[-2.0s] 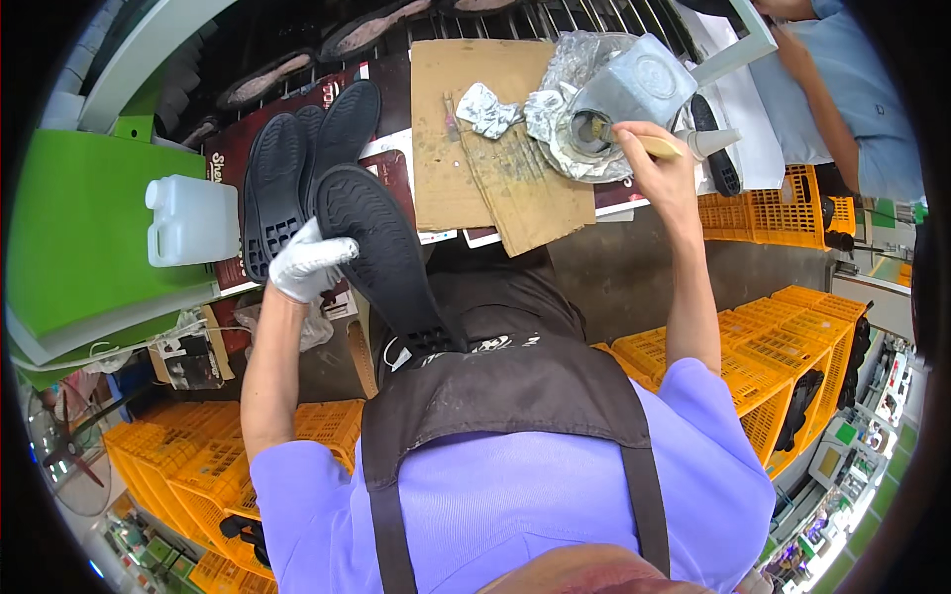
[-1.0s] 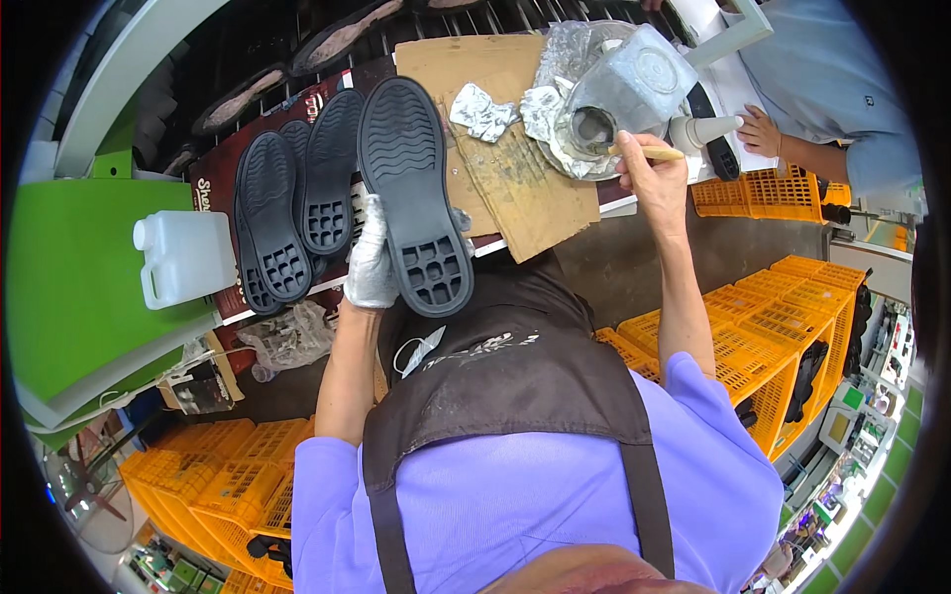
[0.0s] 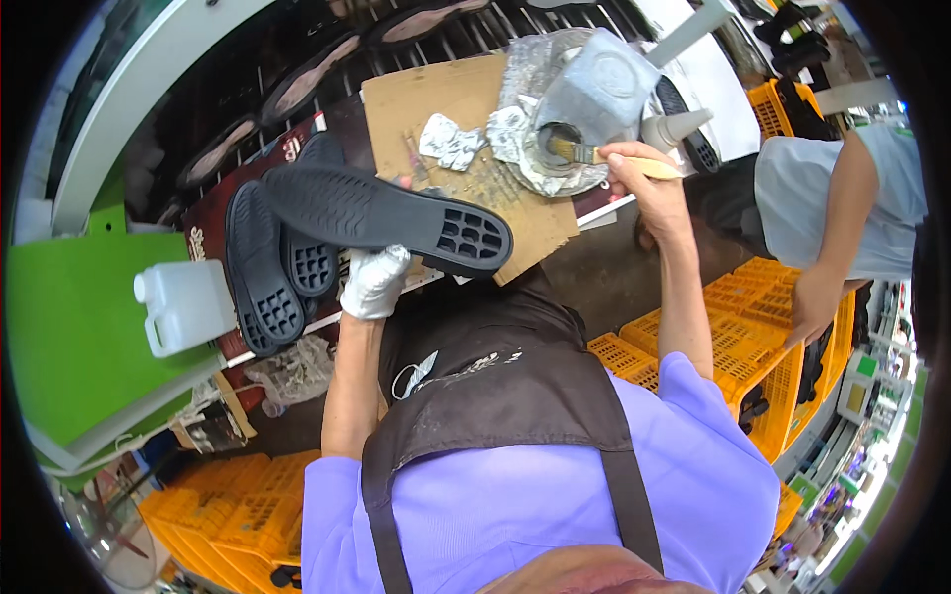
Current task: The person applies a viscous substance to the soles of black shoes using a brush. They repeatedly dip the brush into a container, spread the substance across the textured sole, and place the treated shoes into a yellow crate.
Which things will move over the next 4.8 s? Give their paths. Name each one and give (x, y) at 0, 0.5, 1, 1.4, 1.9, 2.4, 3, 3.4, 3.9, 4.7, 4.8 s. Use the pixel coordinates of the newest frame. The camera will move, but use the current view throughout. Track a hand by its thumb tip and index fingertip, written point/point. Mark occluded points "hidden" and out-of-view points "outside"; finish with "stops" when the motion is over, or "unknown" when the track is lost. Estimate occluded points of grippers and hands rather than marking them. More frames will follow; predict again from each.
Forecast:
wooden-handled brush: (612, 159) (616, 166) (609, 165) (615, 162) (611, 174) (626, 181) (482, 203) (436, 223) (397, 253) (372, 239) (381, 218)
black rubber sole: (386, 218) (389, 224) (377, 229) (365, 236) (386, 229) (362, 216) (370, 220) (372, 228) (388, 222) (386, 218) (394, 220)
left hand: (402, 244)/(393, 185) (423, 234)/(409, 195) (429, 258)/(397, 199) (409, 256)/(389, 204) (418, 247)/(423, 219) (430, 226)/(387, 168) (463, 206)/(408, 145) (451, 217)/(386, 154) (399, 198)/(408, 157) (469, 273)/(465, 241) (469, 281)/(463, 244)
right hand: (613, 158)/(602, 155) (605, 156)/(597, 161) (603, 156)/(593, 156) (610, 152)/(601, 151) (595, 162)/(591, 166) (621, 165)/(612, 167) (478, 220)/(476, 181) (420, 242)/(424, 200) (390, 274)/(386, 232) (371, 263)/(363, 239) (375, 238)/(370, 218)

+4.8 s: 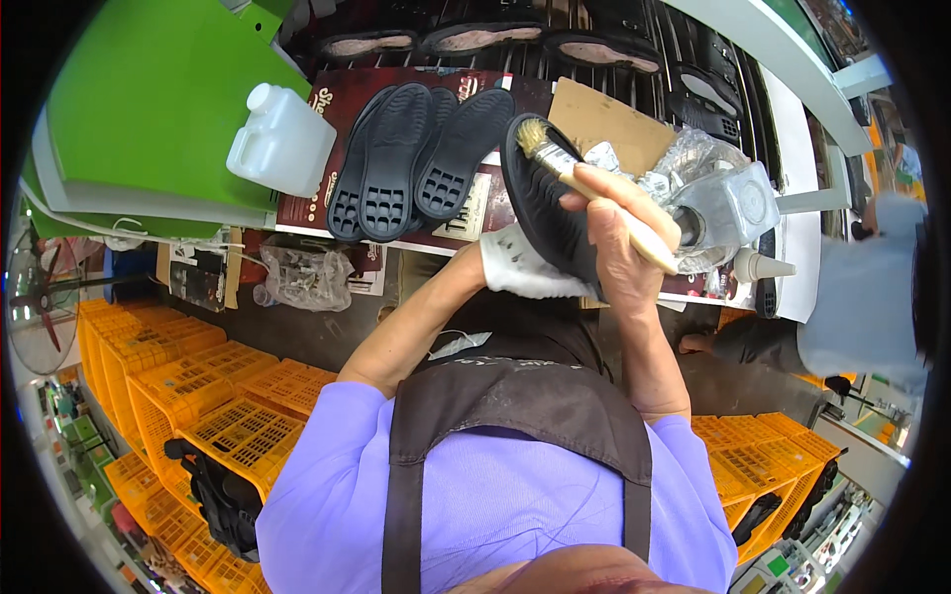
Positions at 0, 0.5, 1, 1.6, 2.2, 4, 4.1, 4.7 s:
wooden-handled brush: (593, 193) (627, 158) (596, 178) (540, 220) (515, 268) (545, 203) (538, 204) (460, 227)
black rubber sole: (553, 200) (548, 223) (508, 225) (490, 201) (481, 209) (434, 213) (436, 214) (457, 229)
left hand: (584, 286)/(594, 255) (525, 276)/(555, 244) (463, 193)/(520, 209) (460, 156)/(510, 168) (454, 160)/(496, 156) (518, 209)/(504, 151) (509, 203)/(507, 157) (524, 230)/(541, 227)
right hand: (581, 204)/(579, 187) (622, 155)/(615, 136) (585, 175)/(575, 164) (527, 229)/(519, 213) (505, 289)/(498, 264) (560, 189)/(536, 185) (547, 191)/(523, 188) (440, 221)/(431, 225)

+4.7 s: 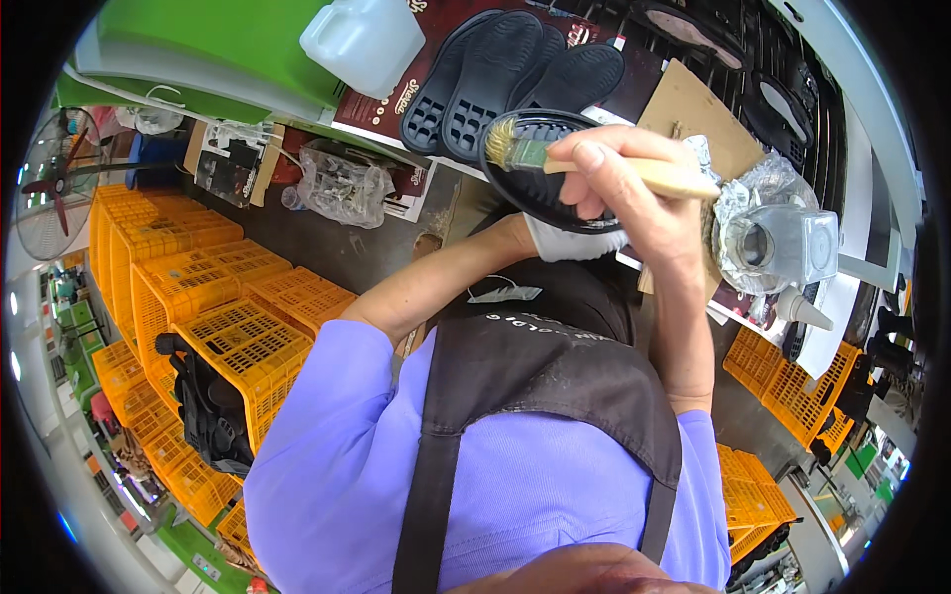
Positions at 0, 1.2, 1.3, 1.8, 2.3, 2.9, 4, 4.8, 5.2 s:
wooden-handled brush: (597, 165) (677, 145) (637, 183) (578, 266) (652, 163) (598, 229) (582, 250) (677, 202) (700, 207)
black rubber sole: (553, 169) (557, 172) (556, 158) (548, 142) (549, 159) (535, 134) (545, 144) (593, 181) (598, 175)
left hand: (624, 193)/(640, 197) (519, 131)/(575, 157) (519, 121)/(575, 150) (517, 99)/(577, 122) (507, 118)/(568, 147) (516, 124)/(546, 116) (495, 108)/(560, 132) (563, 142)/(616, 166) (567, 149)/(617, 165)
right hand: (582, 150)/(559, 153) (658, 156)/(655, 136) (626, 196)/(621, 175) (572, 268)/(563, 250) (634, 165)/(630, 149) (585, 220)/(579, 220) (587, 271)/(569, 253) (662, 214)/(654, 200) (698, 214)/(687, 195)

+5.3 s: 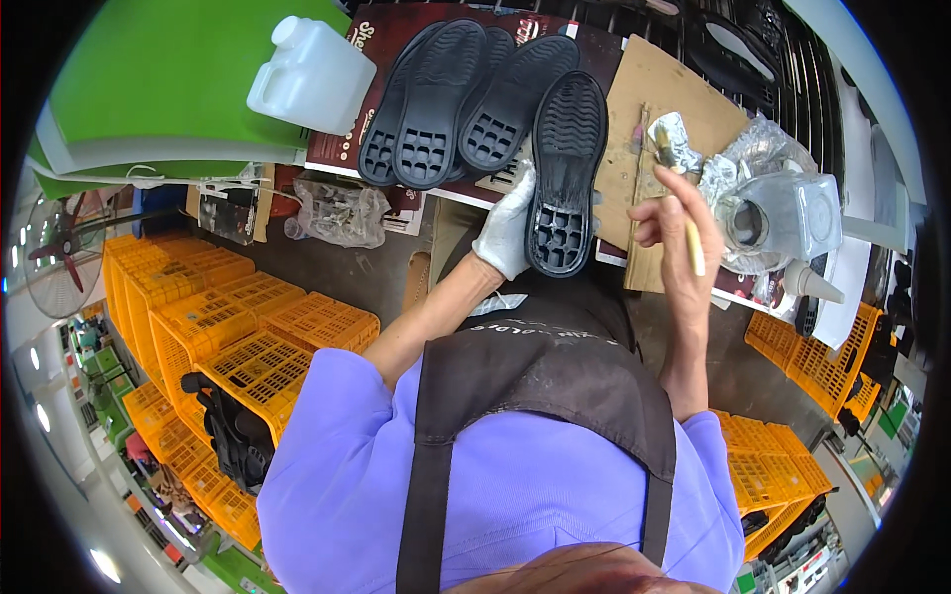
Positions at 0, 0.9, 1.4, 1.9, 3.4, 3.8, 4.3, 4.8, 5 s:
wooden-handled brush: (679, 200) (623, 201) (642, 187) (655, 196) (850, 79) hidden (653, 138) (702, 19) (686, 24)
black rubber sole: (566, 172) (569, 149) (587, 135) (602, 130) hidden hidden hidden hidden hidden
black rubber sole: (517, 102) (517, 102) (523, 104) (533, 127) (541, 120) (547, 118) (541, 106) stops
black shoe upper with grey underside: (736, 56) (736, 56) (736, 56) (736, 56) (736, 56) (736, 56) (736, 56) (725, 34) (719, 29)
left hand: (523, 163)/(577, 167) (462, 145)/(552, 144) (475, 148)/(519, 136) (496, 166)/(537, 155) (495, 160)/(540, 156) (498, 157)/(548, 153) (498, 148)/(541, 141) (506, 162)/(532, 153) (505, 165)/(526, 154)
right hand: (657, 202)/(651, 179) (576, 218)/(603, 202) (601, 208)/(627, 194) (618, 206)/(643, 193) (835, 118)/(849, 78) unknown

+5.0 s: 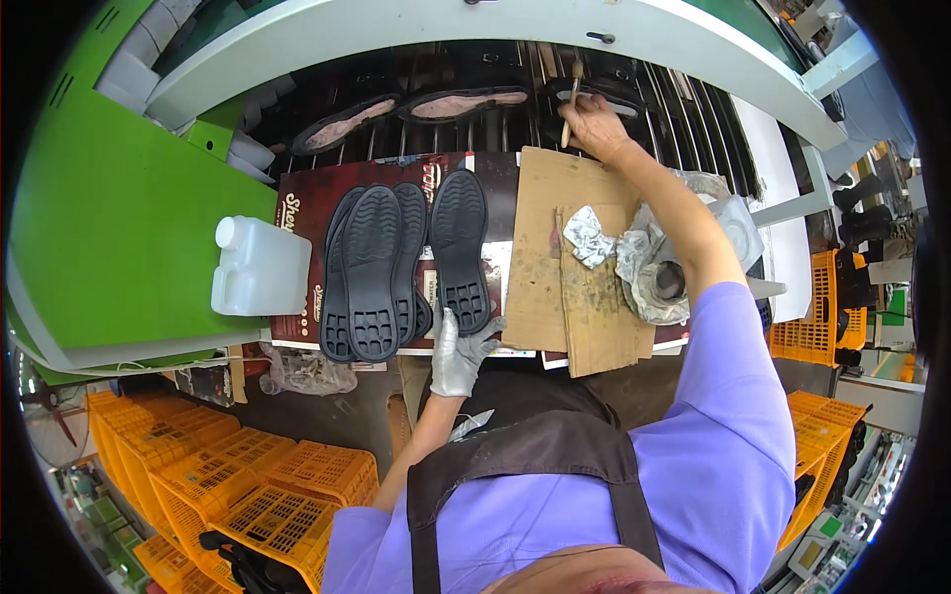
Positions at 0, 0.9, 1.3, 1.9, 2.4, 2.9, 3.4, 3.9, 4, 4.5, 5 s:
wooden-handled brush: (571, 107) (567, 93) (560, 139) (688, 270) (708, 296) (703, 290) (710, 304) (710, 299) (713, 304) (641, 335) (582, 348)
black rubber sole: (459, 251) (461, 249) (461, 250) (560, 292) (572, 321) (576, 319) (583, 318) (545, 281) (526, 290) (510, 312) (510, 317)
black shoe upper with grey underside: (600, 104) (589, 98) (578, 138) stops
left hand: (445, 310)/(461, 292) (452, 307)/(456, 289) (471, 331)/(452, 310) (568, 362)/(559, 319) (535, 306)/(590, 321) (538, 301)/(594, 317) (546, 303)/(596, 314) (566, 311)/(560, 262) (570, 319)/(550, 256) (582, 328)/(533, 251) (573, 338)/(530, 265)
right hand: (571, 135)/(564, 113) (577, 112)/(568, 105) (570, 169)/(560, 164) (670, 268)/(669, 263) (700, 285)/(696, 286) (691, 281)/(692, 284) (696, 296)/(694, 300) (710, 298)/(706, 294) (712, 296)/(707, 293) (650, 336)/(648, 326) (588, 346)/(582, 336)

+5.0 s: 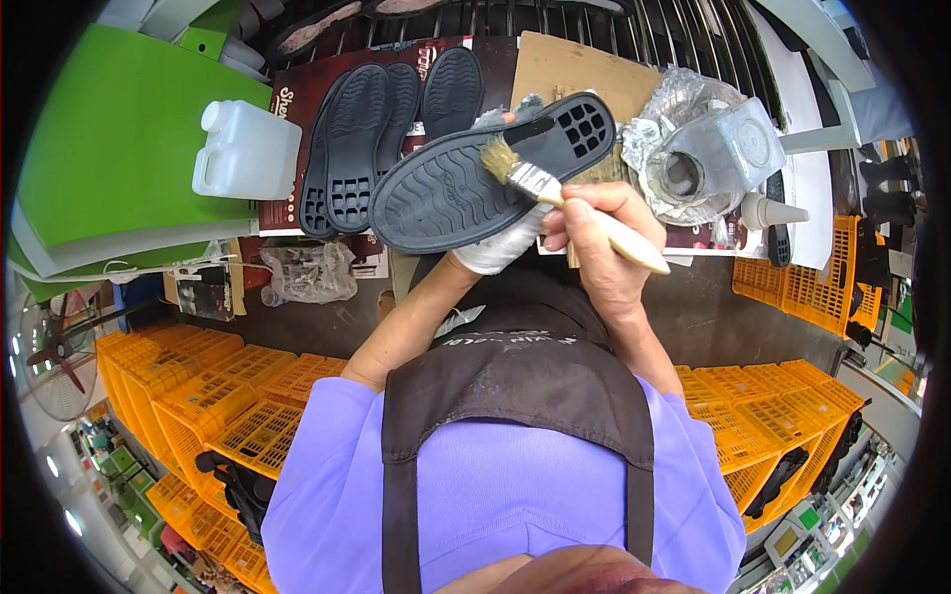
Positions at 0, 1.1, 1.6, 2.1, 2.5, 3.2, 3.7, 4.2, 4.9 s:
wooden-handled brush: (571, 203) (538, 212) (548, 199) (602, 159) (584, 165) (537, 202) (529, 225) (514, 226) (582, 187)
black rubber sole: (492, 174) (514, 177) (520, 177) (532, 211) (502, 211) (478, 176) (466, 177) (478, 222) (465, 218)
left hand: (565, 202)/(516, 119) (561, 222)/(537, 161) (560, 255)/(555, 235) (525, 269)/(544, 224) (458, 209)/(516, 211) (429, 154)/(485, 157) (427, 145)/(477, 141) (488, 215)/(508, 192) (437, 166)/(490, 195)
right hand: (577, 200)/(572, 191) (538, 209)/(531, 201) (553, 201)/(546, 189) (602, 155)/(593, 147) (583, 161)/(572, 156) (528, 196)/(520, 195) (519, 221)/(514, 218) (517, 232)/(506, 223) (596, 203)/(583, 188)

